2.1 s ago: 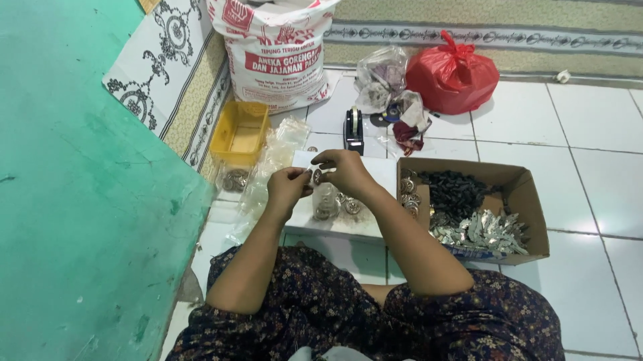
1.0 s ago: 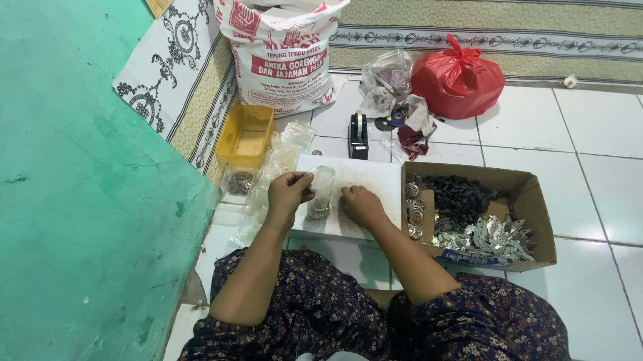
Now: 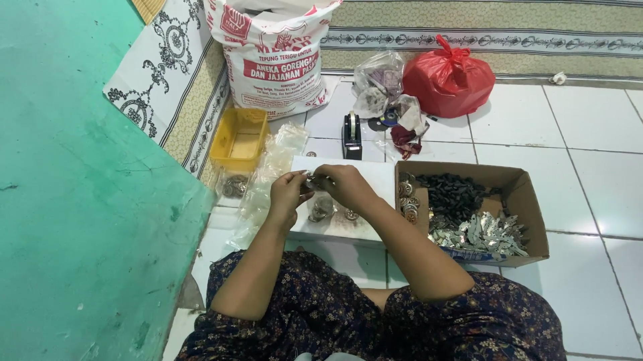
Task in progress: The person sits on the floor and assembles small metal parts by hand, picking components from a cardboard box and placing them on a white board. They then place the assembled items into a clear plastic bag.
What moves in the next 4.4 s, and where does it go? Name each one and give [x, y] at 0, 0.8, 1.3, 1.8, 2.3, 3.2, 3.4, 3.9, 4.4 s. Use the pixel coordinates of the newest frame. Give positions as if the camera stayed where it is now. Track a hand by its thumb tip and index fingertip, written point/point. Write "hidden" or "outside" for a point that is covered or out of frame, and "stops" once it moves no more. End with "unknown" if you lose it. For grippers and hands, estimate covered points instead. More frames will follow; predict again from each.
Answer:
clear plastic bag of metal rings: [321, 205] [323, 200] [326, 201] [324, 205] [340, 213] [351, 215] [350, 216] [348, 212] [348, 209]
round silver metal part: [351, 214] [348, 206] [359, 199] hidden hidden hidden hidden hidden hidden
left hand: [306, 175]/[308, 174] [318, 180]/[319, 178] [314, 179]/[315, 179] [315, 180]/[314, 176] [329, 180]/[332, 177] [364, 235]/[361, 210] [364, 213]/[355, 195] [349, 180]/[351, 183] [348, 178]/[350, 180]
right hand: [324, 181]/[315, 176] [351, 214]/[347, 205] [354, 209]/[353, 197] [328, 187]/[324, 171] [349, 189]/[347, 180] [353, 178]/[354, 160] [354, 179]/[356, 158] [342, 181]/[338, 152] [337, 166]/[337, 155]

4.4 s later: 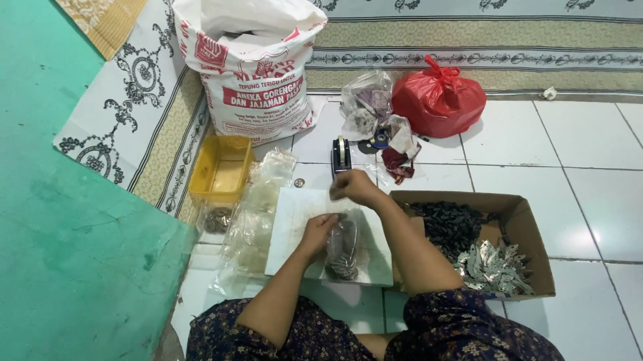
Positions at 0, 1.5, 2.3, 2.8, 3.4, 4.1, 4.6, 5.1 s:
clear plastic bag of metal rings: [343, 250] [338, 235] [342, 239] [343, 241] [340, 243] [341, 237] stops
left hand: [342, 216]/[344, 216] [323, 211]/[330, 205] [336, 219]/[330, 206] [329, 223]/[340, 206] [345, 257]/[340, 224] [349, 260]/[340, 224] [330, 224]/[332, 205] [331, 226]/[330, 206]
right hand: [329, 202]/[329, 190] [357, 192]/[350, 191] [349, 221]/[348, 205] [359, 225]/[352, 219] [344, 251]/[343, 229] [345, 222]/[350, 223] [346, 155]/[350, 156] [341, 164]/[355, 165]

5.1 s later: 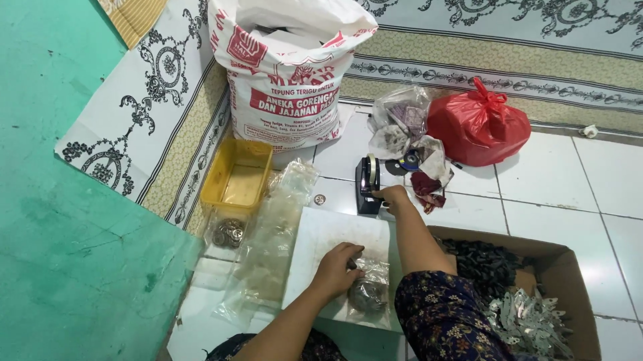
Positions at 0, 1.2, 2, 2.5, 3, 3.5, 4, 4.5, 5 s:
clear plastic bag of metal rings: [368, 288] [370, 286] [366, 290] [368, 297] [371, 295] [370, 303] [374, 299] [379, 297] [377, 292]
left hand: [362, 272]/[362, 248] [362, 274]/[364, 250] [360, 276]/[363, 254] [357, 276]/[360, 253] [359, 267]/[364, 252] [365, 279]/[362, 270] [339, 269]/[343, 255] [367, 275]/[359, 270] [370, 305]/[347, 275]
right hand: [371, 194]/[384, 194] [390, 215]/[393, 214] [365, 276]/[370, 272] [365, 286]/[392, 265] [379, 269]/[395, 262] [361, 311]/[381, 292] [371, 313]/[383, 295] [379, 279]/[390, 265] [391, 294]/[393, 277]

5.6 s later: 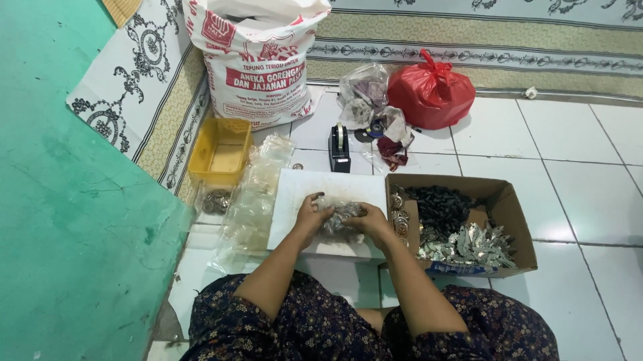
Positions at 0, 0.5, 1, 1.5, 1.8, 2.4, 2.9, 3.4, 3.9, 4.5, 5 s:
clear plastic bag of metal rings: [342, 218] [341, 209] [299, 191] [209, 207] [205, 207] [207, 213] [213, 212] stops
left hand: [337, 209]/[322, 195] [340, 211]/[334, 202] [293, 188]/[280, 186] [197, 210]/[188, 204] [186, 217]/[176, 208] [200, 220]/[200, 214] [299, 197]/[300, 176] [413, 230]/[413, 231] [409, 227]/[408, 223] [401, 225]/[402, 230] [408, 225]/[406, 230]
right hand: [338, 223]/[345, 206] [345, 208]/[350, 204] [304, 192]/[307, 188] [219, 208]/[225, 203] [214, 211]/[220, 203] [204, 219]/[202, 210] [306, 197]/[306, 180] [427, 233]/[426, 224] [414, 244]/[417, 242] [421, 235]/[417, 222] [419, 235]/[416, 226]

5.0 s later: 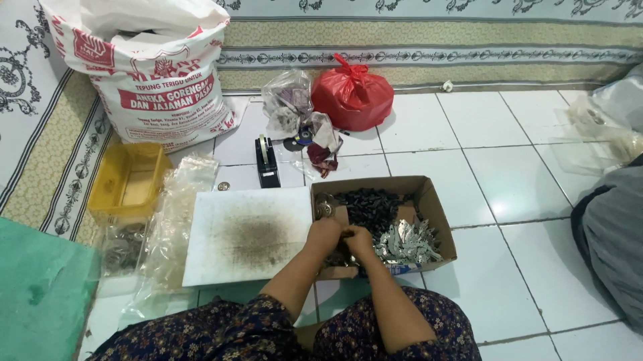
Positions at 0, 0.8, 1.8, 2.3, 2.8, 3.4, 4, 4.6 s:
bunch of round silver metal parts: hidden [331, 220] [270, 229] [249, 235] stops
left hand: [333, 232]/[331, 237] [324, 213]/[319, 211] [263, 230]/[258, 224] [230, 227]/[226, 218] [331, 242]/[332, 243] [329, 246]/[329, 251] [330, 246]/[329, 249] [328, 228]/[322, 216]
right hand: [344, 240]/[342, 231] [340, 219]/[344, 215] [269, 225]/[277, 226] [284, 219]/[293, 212] [342, 247]/[342, 241] [336, 254]/[342, 252] [335, 259]/[339, 255] [329, 230]/[333, 219]

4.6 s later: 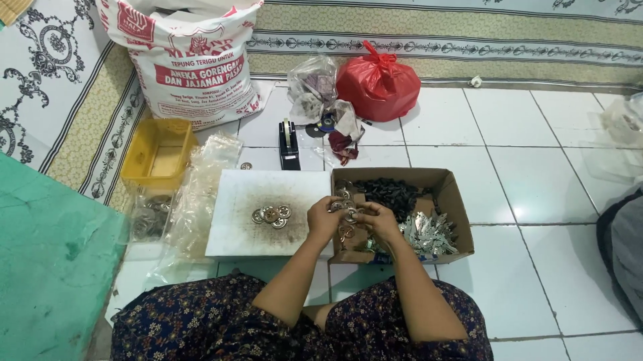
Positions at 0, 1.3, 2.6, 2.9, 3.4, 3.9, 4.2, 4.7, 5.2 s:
bunch of round silver metal parts: [347, 209] [274, 205] [269, 219] stops
left hand: [349, 213]/[343, 201] [269, 205]/[265, 203] [347, 225]/[343, 223] [345, 221]/[343, 221] [346, 215]/[345, 210] [356, 201]/[348, 200] [350, 201]/[343, 200] [353, 210]/[350, 204] [350, 203]/[342, 198]
right hand: [349, 215]/[353, 205] [277, 211]/[279, 201] [353, 226]/[352, 223] [354, 222]/[355, 222] [343, 221]/[351, 209] [349, 211]/[355, 202] [354, 211]/[359, 206] [359, 207]/[361, 203] [356, 210]/[360, 199]

